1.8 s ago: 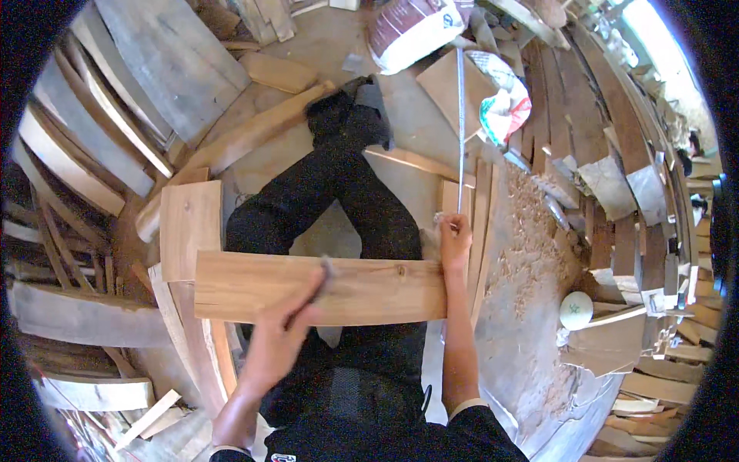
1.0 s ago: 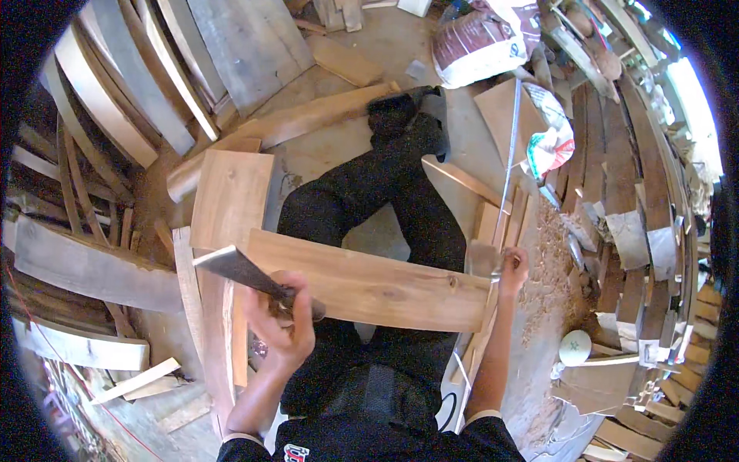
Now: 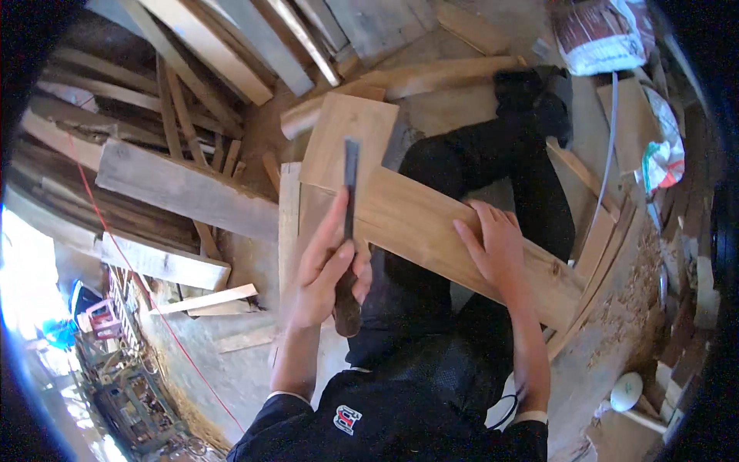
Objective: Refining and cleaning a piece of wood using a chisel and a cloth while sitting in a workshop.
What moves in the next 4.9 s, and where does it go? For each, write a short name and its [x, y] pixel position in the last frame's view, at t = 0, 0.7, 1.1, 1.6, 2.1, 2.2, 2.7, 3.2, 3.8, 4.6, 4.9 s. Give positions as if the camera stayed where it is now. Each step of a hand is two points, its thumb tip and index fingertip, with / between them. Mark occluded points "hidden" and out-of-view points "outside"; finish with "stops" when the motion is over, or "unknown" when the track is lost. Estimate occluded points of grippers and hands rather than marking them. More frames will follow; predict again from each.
wide chisel with wooden handle: [349, 237] [339, 262] [341, 254] [347, 239] [346, 237] [347, 237] [347, 234] [349, 235] [353, 228] [357, 217] [361, 201]
long wooden board with knots: [464, 240] [469, 245] [469, 253] [468, 249] [469, 250] [469, 251] [469, 246] [470, 250] stops
left hand: [350, 248]/[326, 189] [334, 280]/[342, 250] [338, 279]/[344, 248] [343, 267]/[348, 237] [343, 264]/[348, 232] [343, 263]/[349, 231] [344, 261]/[350, 230] [347, 265]/[351, 228] [350, 256]/[358, 222] [352, 248]/[362, 213] [359, 231]/[367, 201]
right hand: [458, 225]/[467, 205] [383, 174]/[395, 180] [388, 171]/[396, 176] [389, 175]/[396, 179] [388, 175]/[394, 176] [388, 175]/[394, 175] [389, 172]/[393, 171] [387, 172]/[394, 180] [384, 174]/[383, 176] [384, 179]/[375, 173] [378, 183]/[377, 172]

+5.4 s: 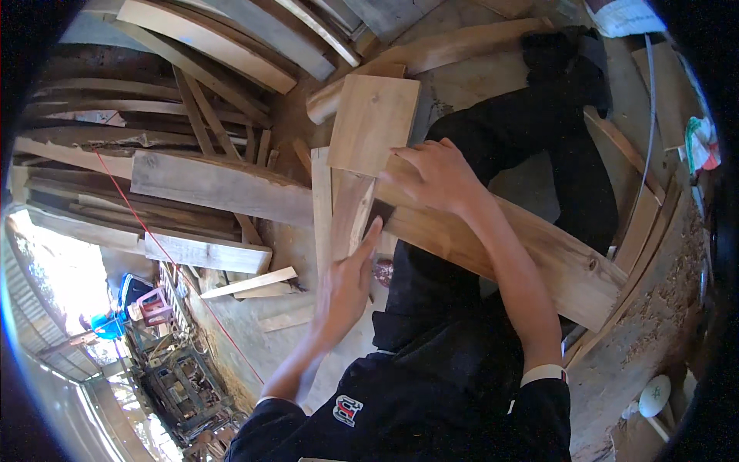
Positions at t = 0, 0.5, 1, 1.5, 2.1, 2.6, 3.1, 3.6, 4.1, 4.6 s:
wide chisel with wooden handle: [374, 222] [387, 185] [382, 218] [382, 222] [403, 185] [405, 196] [392, 252] [398, 288] [455, 294] [483, 289]
left hand: [370, 256]/[376, 220] [383, 217]/[390, 181] [377, 251]/[383, 215] [378, 258]/[383, 219] [393, 224]/[404, 186] [396, 235]/[406, 199] [390, 289]/[396, 251] [403, 274]/[413, 225] [454, 266]/[509, 247] [438, 280]/[490, 275]
right hand: [388, 179]/[399, 154] [409, 146]/[405, 154] [422, 127]/[401, 141] [423, 122]/[400, 129] [425, 118]/[396, 130] [422, 120]/[394, 133] [424, 120]/[396, 133] [464, 170]/[438, 166] [529, 252]/[539, 205] [571, 228]/[572, 208]

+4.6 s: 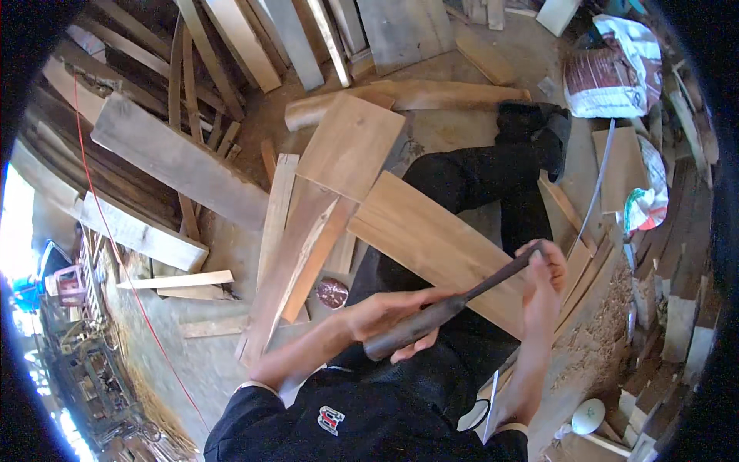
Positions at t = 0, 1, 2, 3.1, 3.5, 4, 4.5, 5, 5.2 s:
wide chisel with wooden handle: [457, 303] [361, 253] [325, 205] [363, 230] [348, 224] [334, 216] [359, 238] [361, 238] [386, 242]
left hand: [425, 290]/[460, 293] [286, 252]/[316, 241] [283, 152]/[286, 177] [325, 179]/[325, 205] [305, 172]/[307, 198] [290, 168]/[291, 190] [318, 190]/[318, 214] [316, 196]/[318, 217] [350, 204]/[347, 221]
right hand: [533, 258]/[534, 243] [439, 277]/[441, 278] [550, 243]/[545, 243] stops

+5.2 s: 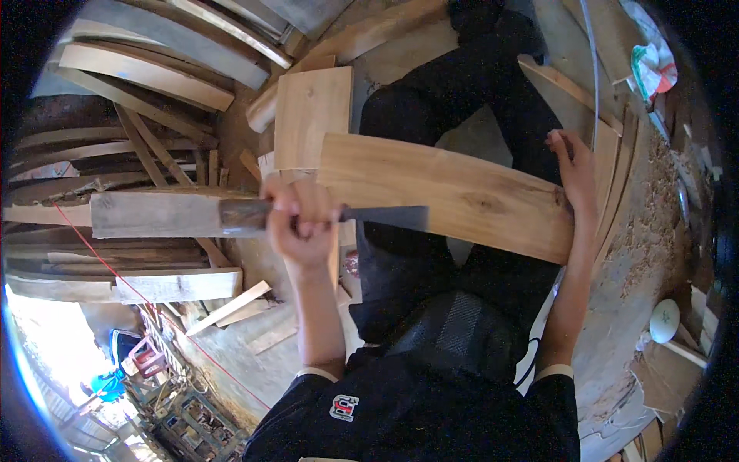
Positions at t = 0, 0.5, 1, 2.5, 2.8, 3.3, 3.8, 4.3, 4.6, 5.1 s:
wide chisel with wooden handle: [329, 215] [365, 215] [371, 204] [312, 164] [337, 160] [294, 153] [271, 159] [280, 165] [327, 156] [298, 174]
left hand: [269, 198]/[281, 213] [314, 197]/[323, 204] [318, 181]/[331, 192] [261, 141]/[278, 152] [285, 134]/[299, 145] [240, 128]/[258, 137] [210, 146]/[230, 151] [221, 157]/[240, 164] [264, 135]/[280, 151] [227, 155]/[248, 168]

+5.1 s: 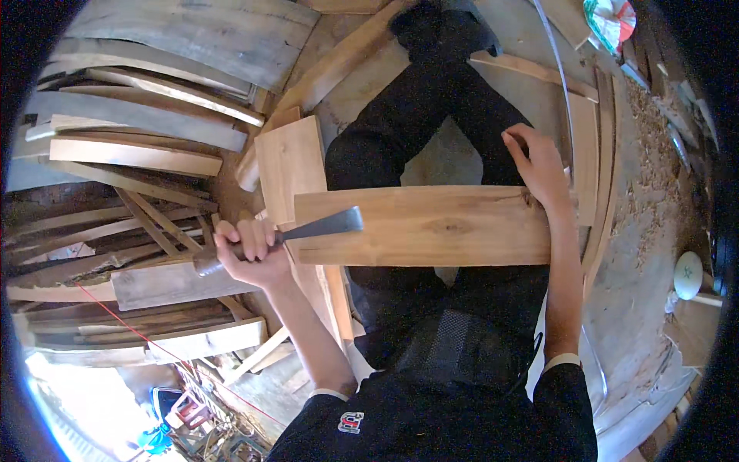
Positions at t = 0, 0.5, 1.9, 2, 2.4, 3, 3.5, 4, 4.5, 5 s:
wide chisel with wooden handle: [278, 238] [294, 237] [352, 238] [300, 246] [333, 245] [351, 250] [352, 260] [306, 265] [395, 269] [264, 270]
left hand: [215, 234]/[235, 242] [227, 236]/[249, 240] [293, 232]/[310, 239] [236, 247]/[256, 251] [270, 241]/[293, 247] [303, 250]/[321, 250] [311, 252]/[326, 254] [256, 254]/[271, 259] [372, 254]/[380, 258] [211, 267]/[225, 273]

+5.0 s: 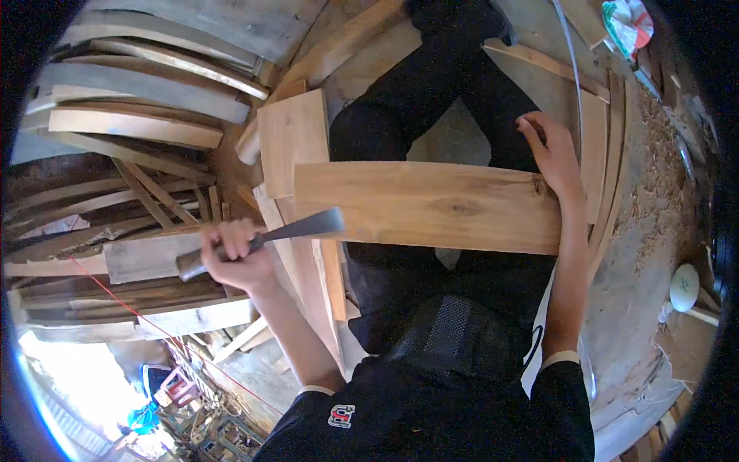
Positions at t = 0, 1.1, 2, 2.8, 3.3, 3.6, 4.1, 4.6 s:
wide chisel with wooden handle: [257, 240] [334, 179] [459, 178] [464, 211] [486, 206] [484, 234] [514, 241] [496, 263]
left hand: [202, 235]/[217, 242] [290, 166]/[301, 176] [446, 171]/[442, 168] [444, 263]/[423, 216] [464, 219]/[449, 219] [490, 242]/[473, 238] [534, 271]/[521, 251] [495, 307]/[495, 293]
right hand: [522, 122]/[523, 120] [520, 123]/[522, 120] [554, 113]/[543, 112] [583, 194]/[574, 182] [590, 198]/[572, 189] [590, 196]/[575, 186] [592, 200]/[578, 192] [611, 199]/[570, 165]

